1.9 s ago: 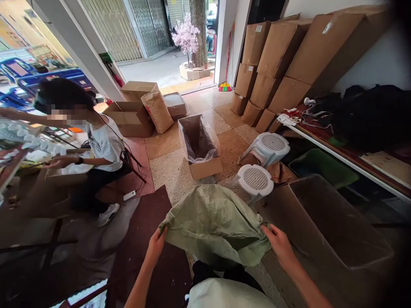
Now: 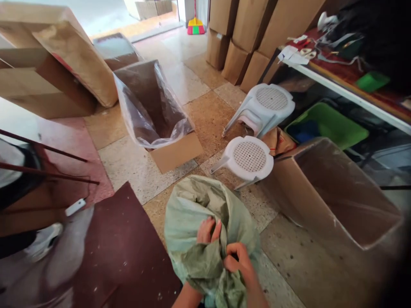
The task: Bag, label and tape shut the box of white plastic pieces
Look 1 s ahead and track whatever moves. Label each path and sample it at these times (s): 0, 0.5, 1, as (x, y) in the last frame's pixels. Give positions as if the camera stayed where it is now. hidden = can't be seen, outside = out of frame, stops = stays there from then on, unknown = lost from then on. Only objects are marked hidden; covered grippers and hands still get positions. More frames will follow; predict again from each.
green woven sack: (216, 253) (219, 240) (206, 231)

